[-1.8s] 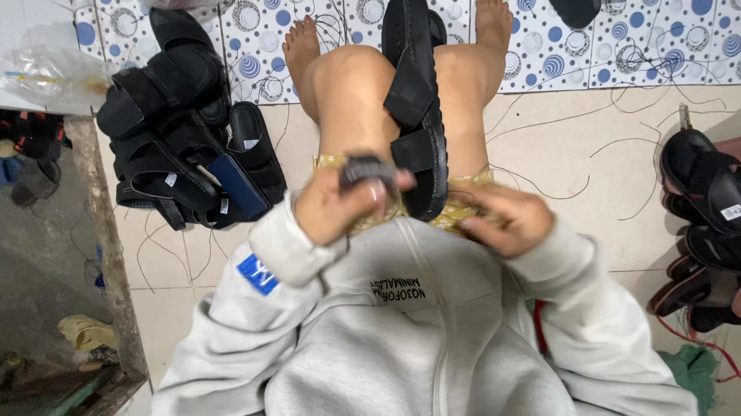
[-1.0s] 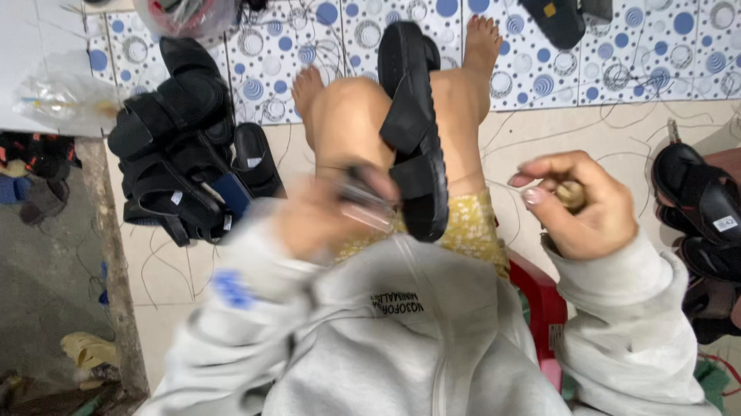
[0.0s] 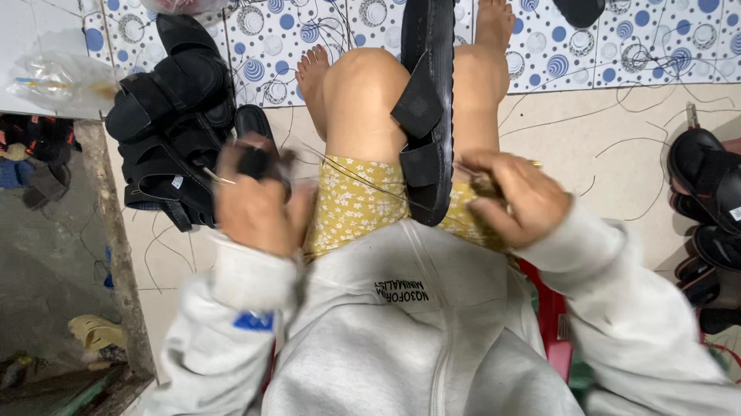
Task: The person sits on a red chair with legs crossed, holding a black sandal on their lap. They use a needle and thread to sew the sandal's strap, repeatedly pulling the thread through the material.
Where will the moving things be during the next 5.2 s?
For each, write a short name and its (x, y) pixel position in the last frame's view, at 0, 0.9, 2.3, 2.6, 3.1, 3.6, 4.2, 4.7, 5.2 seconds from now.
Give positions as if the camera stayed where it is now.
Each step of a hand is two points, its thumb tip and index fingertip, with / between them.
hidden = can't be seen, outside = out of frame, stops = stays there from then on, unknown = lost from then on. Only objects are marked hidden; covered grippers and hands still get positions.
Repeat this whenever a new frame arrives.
black two-strap sandal: (426, 110) (425, 119) (429, 123) (429, 124) (426, 125) (427, 124) (427, 120) (427, 121) (426, 115)
wooden-handled sewing awl: (482, 183) (481, 219) (467, 214) (466, 213) (556, 231) (502, 228) (646, 176) (523, 207) (562, 204)
black sewing thread: (359, 178) (356, 177) (340, 198) (348, 193) (473, 209) (448, 208) (513, 178) (466, 182) (467, 183)
left hand: (318, 189)/(292, 180) (439, 248)/(421, 213) (433, 218)/(424, 214) (428, 213)/(416, 215) (436, 209)/(432, 193) (373, 187)/(352, 180) (419, 233)/(416, 205) (289, 161)/(344, 140) (442, 211)/(427, 185)
right hand: (465, 206)/(458, 152) (481, 239)/(457, 208) (458, 219)/(448, 193) (462, 219)/(451, 195) (548, 271)/(513, 217) (488, 220)/(478, 215) (606, 175)/(615, 141) (496, 202)/(497, 212) (516, 193)/(516, 200)

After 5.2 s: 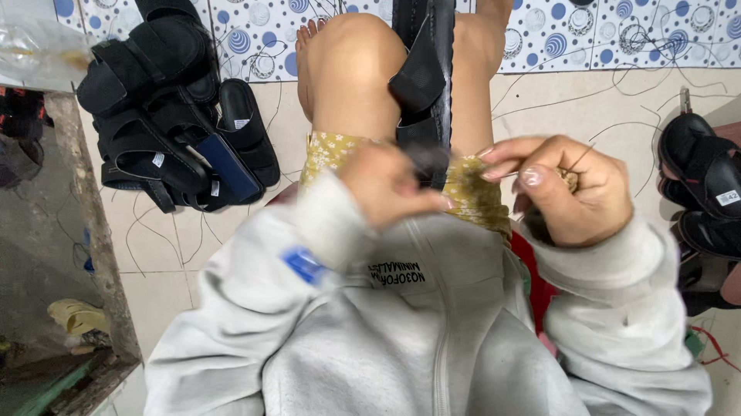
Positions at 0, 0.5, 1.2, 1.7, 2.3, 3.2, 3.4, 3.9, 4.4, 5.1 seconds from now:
wooden-handled sewing awl: (566, 179) (470, 187) (469, 192) (456, 184) (459, 182) (466, 186) (483, 186) (511, 233) (489, 188) (506, 185)
black sewing thread: (465, 159) (345, 151) (348, 155) (348, 155) (330, 151) (326, 164) (330, 162) (454, 191) (446, 192) (444, 186)
left hand: (439, 188)/(424, 161) (359, 195)/(324, 198) (434, 230)/(422, 206) (438, 220)/(419, 207) (418, 199)/(399, 198) (415, 193)/(410, 191) (419, 194)/(412, 180) (416, 182)/(395, 189) (398, 187)/(389, 197) (425, 174)/(425, 176)
right hand: (518, 168)/(518, 176) (480, 207)/(458, 173) (486, 209)/(451, 178) (456, 196)/(461, 190) (462, 195)/(455, 164) (463, 190)/(443, 165) (474, 206)/(451, 164) (507, 238)/(491, 181) (455, 184)/(459, 189) (476, 171)/(467, 180)

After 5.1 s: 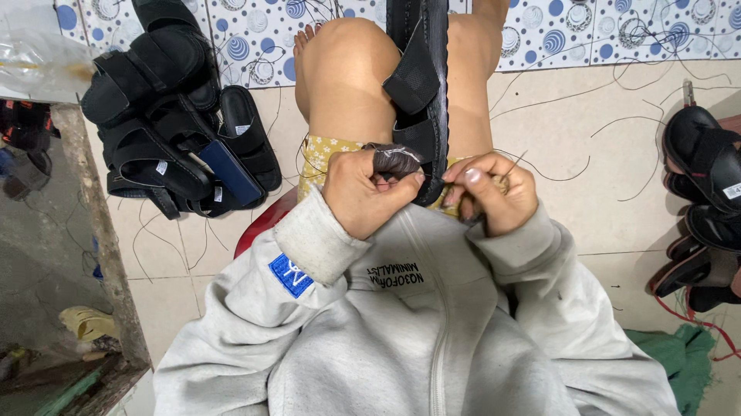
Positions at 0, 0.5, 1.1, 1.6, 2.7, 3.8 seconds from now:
wooden-handled sewing awl: (498, 185) (488, 193) (610, 124) (527, 165) (471, 181) (465, 186)
black sewing thread: (438, 187) (429, 188) (494, 146) (453, 164) (344, 156) (346, 155)
left hand: (417, 176)/(417, 178) (405, 177)/(405, 177) (391, 197)/(368, 185) (256, 88)/(273, 112) (433, 210)/(393, 219) (426, 203)/(410, 212)
right hand: (468, 172)/(460, 180) (446, 186)/(449, 189) (577, 127)/(587, 87) (486, 161)/(491, 189) (483, 202)/(457, 171) (474, 208)/(445, 174)

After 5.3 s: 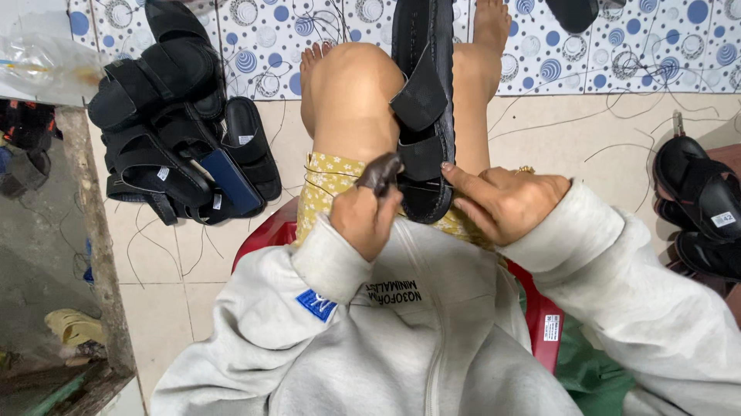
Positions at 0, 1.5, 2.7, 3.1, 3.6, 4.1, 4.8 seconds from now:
wooden-handled sewing awl: (472, 195) (561, 246) (501, 207) (567, 178) (507, 187) (560, 174) (477, 193)
black sewing thread: (333, 176) (331, 185) (446, 191) (491, 168) (377, 172) (458, 176) (350, 167)
left hand: (399, 196)/(383, 202) (421, 200)/(418, 184) (425, 183)/(425, 181) (422, 210)/(400, 186) (268, 124)/(286, 141) (385, 130)/(374, 131) (435, 229)/(391, 236)
right hand: (460, 197)/(447, 173) (563, 262)/(525, 205) (487, 187)/(473, 187) (552, 170)/(550, 129) (468, 190)/(467, 186) (511, 163)/(507, 181) (483, 214)/(459, 183)

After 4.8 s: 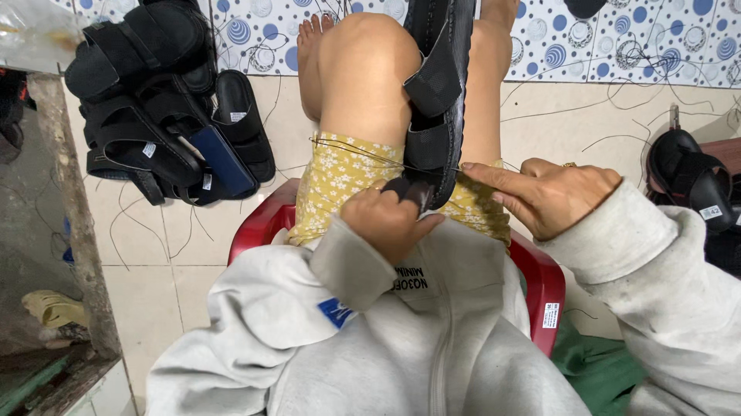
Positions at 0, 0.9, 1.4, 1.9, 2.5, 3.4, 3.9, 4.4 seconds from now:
wooden-handled sewing awl: (492, 180) (482, 178) (476, 177) (477, 177) (474, 181) (471, 180) (466, 182) (470, 176)
black sewing thread: (359, 150) (359, 150) (337, 146) (423, 190) (359, 160) (410, 167) (328, 190) (414, 169)
left hand: (445, 217)/(399, 222) (449, 200)/(419, 209) (416, 187)/(394, 193) (440, 208)/(438, 195) (287, 164)/(286, 125) (414, 188)/(414, 186) (411, 187)/(409, 206) (413, 178)/(415, 168)
right hand: (498, 203)/(473, 169) (473, 188)/(475, 172) (472, 190)/(484, 177) (473, 184)/(471, 149) (464, 180)/(460, 146) (461, 177)/(457, 144) (463, 178)/(454, 145) (463, 176)/(461, 143)

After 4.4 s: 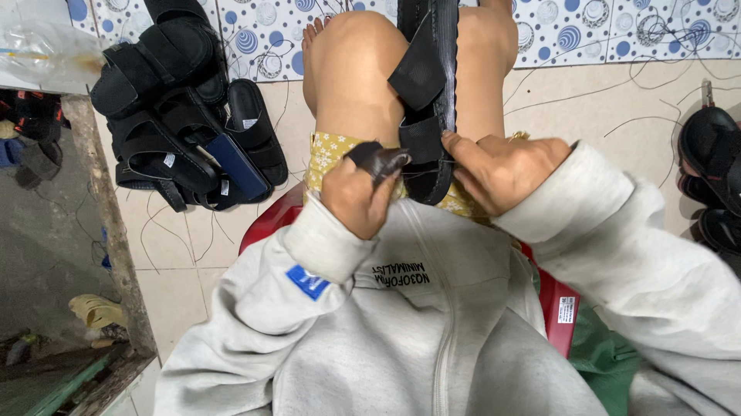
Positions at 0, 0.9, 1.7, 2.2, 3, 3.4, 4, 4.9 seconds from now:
wooden-handled sewing awl: (463, 169) (494, 177) (503, 176) (534, 182) (533, 159) (589, 132) (539, 145) (463, 155)
black sewing thread: (405, 165) (391, 150) (456, 169) (469, 146) (459, 154) (487, 140) (334, 144) (344, 148)
left hand: (403, 174)/(405, 164) (445, 177)/(406, 182) (398, 183)/(365, 185) (431, 181)/(424, 170) (269, 82)/(277, 115) (438, 165)/(437, 113) (165, 107)/(178, 113) (197, 127)/(165, 102)
right hand: (456, 170)/(452, 136) (506, 200)/(460, 146) (475, 178)/(478, 164) (518, 162)/(506, 122) (503, 142)/(501, 174) (541, 118)/(535, 139) (509, 150)/(498, 127) (434, 163)/(446, 141)

